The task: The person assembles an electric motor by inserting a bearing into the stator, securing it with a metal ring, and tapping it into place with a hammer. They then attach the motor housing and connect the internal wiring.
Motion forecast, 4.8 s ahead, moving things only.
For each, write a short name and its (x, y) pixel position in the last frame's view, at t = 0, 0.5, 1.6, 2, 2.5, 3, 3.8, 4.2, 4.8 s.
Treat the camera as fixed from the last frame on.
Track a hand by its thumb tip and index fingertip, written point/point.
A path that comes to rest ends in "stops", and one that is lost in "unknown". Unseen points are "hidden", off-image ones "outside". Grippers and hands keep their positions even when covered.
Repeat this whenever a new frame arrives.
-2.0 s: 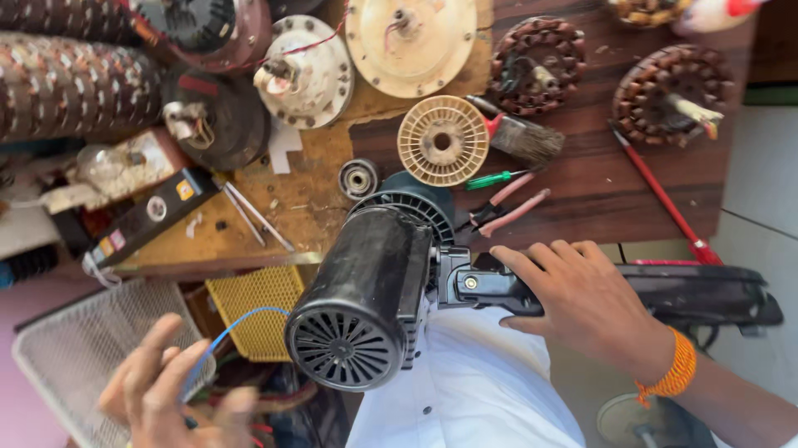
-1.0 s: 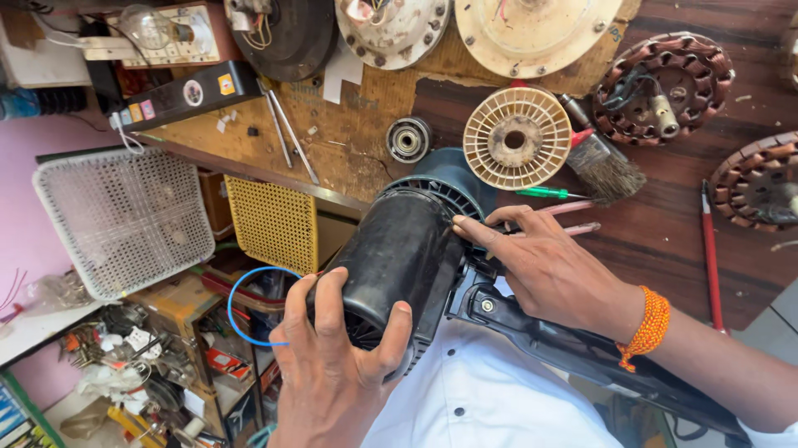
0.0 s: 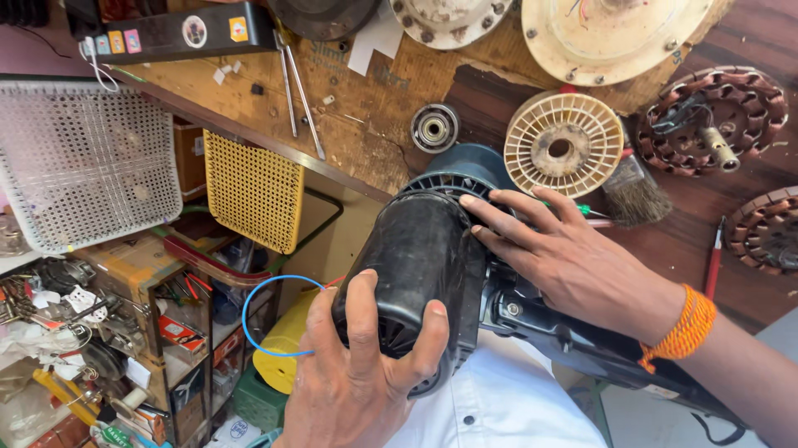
black vented motor cover: (414, 280) (418, 278) (387, 298) (387, 298) (431, 215) (416, 227) (384, 244) (373, 266) (348, 356)
fan motor assembly with black mounting arm: (501, 299) (501, 296) (477, 313) (462, 308) (413, 273) (364, 293) (451, 278) (435, 203) (457, 280)
left hand: (391, 330)/(438, 302) (391, 339)/(438, 300) (408, 361)/(432, 302) (372, 353)/(426, 312) (369, 355)/(348, 309) (346, 339)/(301, 285) (390, 328)/(258, 246) (347, 301)/(261, 277) (292, 430)/(150, 410)
right hand: (534, 271)/(477, 227) (507, 145)/(492, 121) (575, 335)/(536, 228) (549, 406)/(557, 310) (400, 349)/(423, 313) (396, 330)/(392, 301) (506, 256)/(495, 238) (475, 269)/(453, 254) (475, 408)/(547, 305)

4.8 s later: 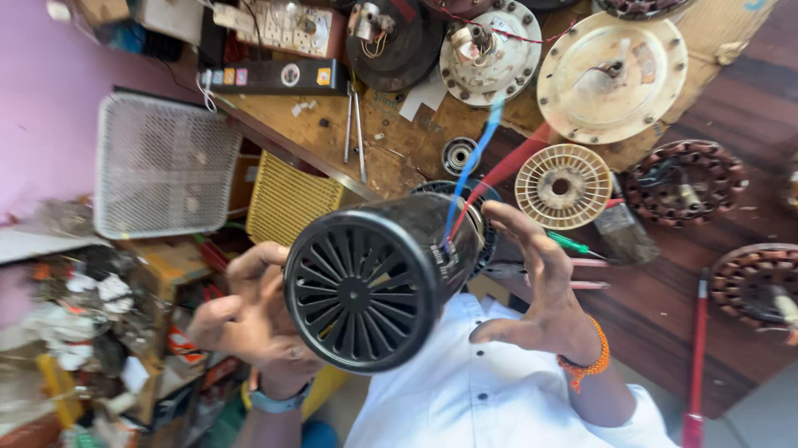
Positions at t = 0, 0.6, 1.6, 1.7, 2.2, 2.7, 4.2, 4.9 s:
black vented motor cover: (380, 274) (695, 105) (629, 101) (617, 106) (555, 97) (452, 114) stops
fan motor assembly with black mounting arm: (468, 243) (382, 297) (429, 267) (430, 267) (431, 266) (410, 264) (403, 252) (418, 266)
left hand: (327, 327)/(232, 286) (418, 267)/(400, 221) (440, 248)/(459, 204) (441, 236)/(456, 208) (359, 208)/(353, 133) (407, 236)/(468, 189) (390, 214)/(437, 193) (443, 218)/(458, 185)
right hand: (470, 343)/(529, 231) (678, 238)/(649, 130) (665, 223)/(598, 136) (663, 221)/(608, 131) (641, 167)/(567, 111) (467, 238)/(480, 189) (464, 211)/(469, 206) (462, 205)/(467, 198)

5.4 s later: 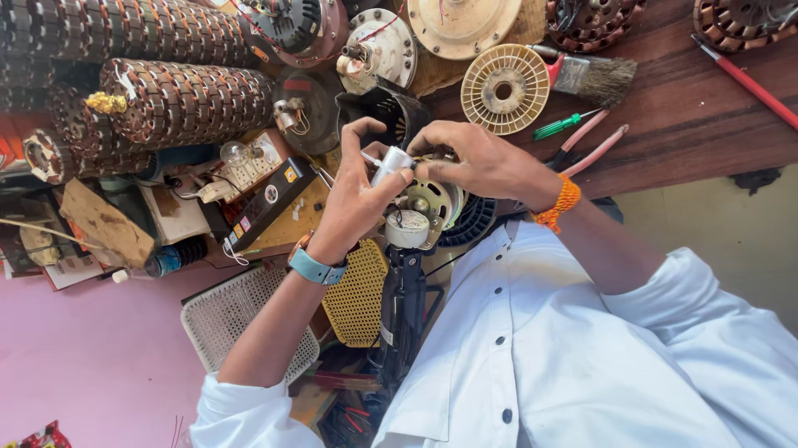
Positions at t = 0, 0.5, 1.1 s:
left hand: (406, 173)/(379, 124) (392, 198)/(392, 147) (418, 266)/(416, 170)

